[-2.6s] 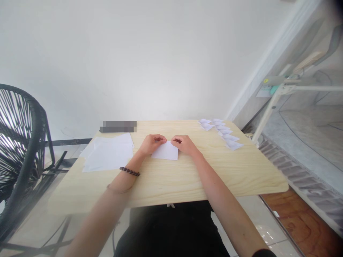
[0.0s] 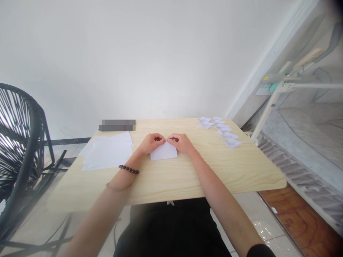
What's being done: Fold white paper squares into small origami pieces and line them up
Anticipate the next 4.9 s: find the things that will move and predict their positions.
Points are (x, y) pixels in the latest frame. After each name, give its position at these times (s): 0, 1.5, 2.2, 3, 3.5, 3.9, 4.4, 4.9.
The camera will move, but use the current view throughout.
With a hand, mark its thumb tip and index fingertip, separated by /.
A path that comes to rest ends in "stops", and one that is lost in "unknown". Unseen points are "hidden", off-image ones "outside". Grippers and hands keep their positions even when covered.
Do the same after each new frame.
white folded paper sheet: (164, 151) (176, 143) (167, 143) (166, 145) stops
right hand: (170, 141)/(168, 143) (182, 135)/(181, 138) (171, 139)/(172, 139) (173, 143)/(167, 138) (177, 142)/(169, 139) (177, 143)/(168, 141) stops

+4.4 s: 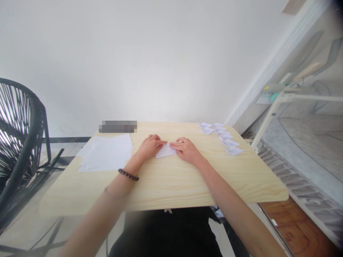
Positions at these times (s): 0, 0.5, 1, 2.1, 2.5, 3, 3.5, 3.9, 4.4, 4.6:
white folded paper sheet: (166, 151) (166, 151) (168, 151) (170, 158) (169, 157) (170, 158) (171, 158) (169, 158) stops
left hand: (164, 145)/(168, 143) (163, 146)/(169, 143) (165, 145)/(169, 143) (171, 148)/(172, 150) (170, 147)/(170, 150) (171, 149)/(170, 150) (169, 147)/(170, 150) (170, 147)/(169, 150) (170, 147)/(169, 150) (173, 149)/(172, 151)
right hand: (177, 149)/(169, 147) (177, 150)/(168, 147) (179, 151)/(171, 148) (176, 149)/(175, 153) (181, 151)/(179, 154) (176, 150)/(175, 154) (178, 150)/(177, 154) (181, 151)/(180, 155) (180, 150)/(178, 152) (177, 151)/(176, 154)

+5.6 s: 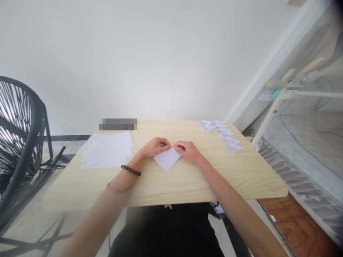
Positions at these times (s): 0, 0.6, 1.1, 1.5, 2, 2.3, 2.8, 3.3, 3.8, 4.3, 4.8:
white folded paper sheet: (167, 158) (167, 157) (167, 157) (171, 157) (173, 156) (172, 157) (173, 146) (174, 140) stops
left hand: (171, 147)/(170, 149) (171, 148)/(170, 149) (170, 147)/(169, 149) (168, 147)/(167, 149) (167, 147)/(170, 145) (168, 148)/(171, 149) (167, 146)/(170, 145) (170, 149)/(174, 145) (170, 154)/(174, 148) (170, 155)/(174, 149) (170, 154)/(177, 147)
right hand: (177, 148)/(175, 151) (176, 149)/(175, 151) (179, 148)/(178, 150) (181, 148)/(180, 152) (183, 147)/(182, 151) (181, 147)/(181, 149) (174, 158)/(172, 150) (181, 144)/(181, 146) stops

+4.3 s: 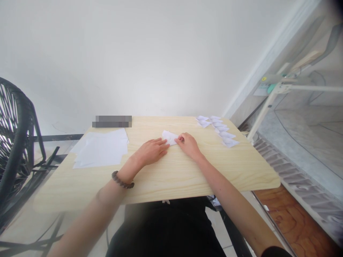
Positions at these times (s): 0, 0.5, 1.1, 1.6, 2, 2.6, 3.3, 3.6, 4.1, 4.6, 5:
right hand: (176, 140)/(178, 141) (177, 140)/(178, 141) (177, 140)/(178, 141) (179, 143)/(178, 136) (183, 142)/(179, 137) (176, 144)/(178, 139) (174, 145)/(177, 140) (173, 146)/(177, 140) (185, 142)/(180, 137) (175, 145)/(178, 139) (173, 146)/(178, 140)

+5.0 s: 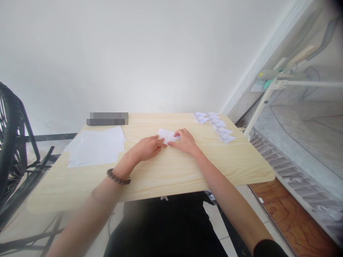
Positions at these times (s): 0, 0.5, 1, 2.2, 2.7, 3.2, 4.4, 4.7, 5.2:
left hand: (160, 147)/(169, 146) (161, 147)/(168, 146) (161, 147)/(169, 146) (163, 142)/(164, 132) (163, 142)/(162, 136) (164, 143)/(164, 138) (165, 146)/(164, 135) stops
right hand: (170, 143)/(175, 137) (170, 144)/(176, 137) (177, 140)/(176, 135) (171, 142)/(169, 135) (171, 141)/(170, 135) (172, 141)/(167, 137) (169, 145)/(169, 134) stops

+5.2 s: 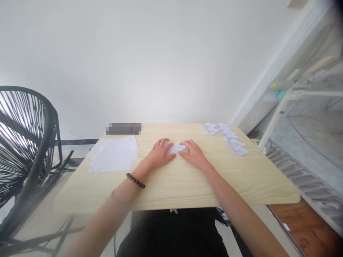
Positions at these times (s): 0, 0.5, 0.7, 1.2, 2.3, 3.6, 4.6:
left hand: (175, 155)/(175, 144) (175, 155)/(174, 145) (175, 155)/(174, 145) (175, 155)/(173, 141) (176, 155)/(176, 146) (170, 149)/(171, 143) (176, 149)/(173, 138)

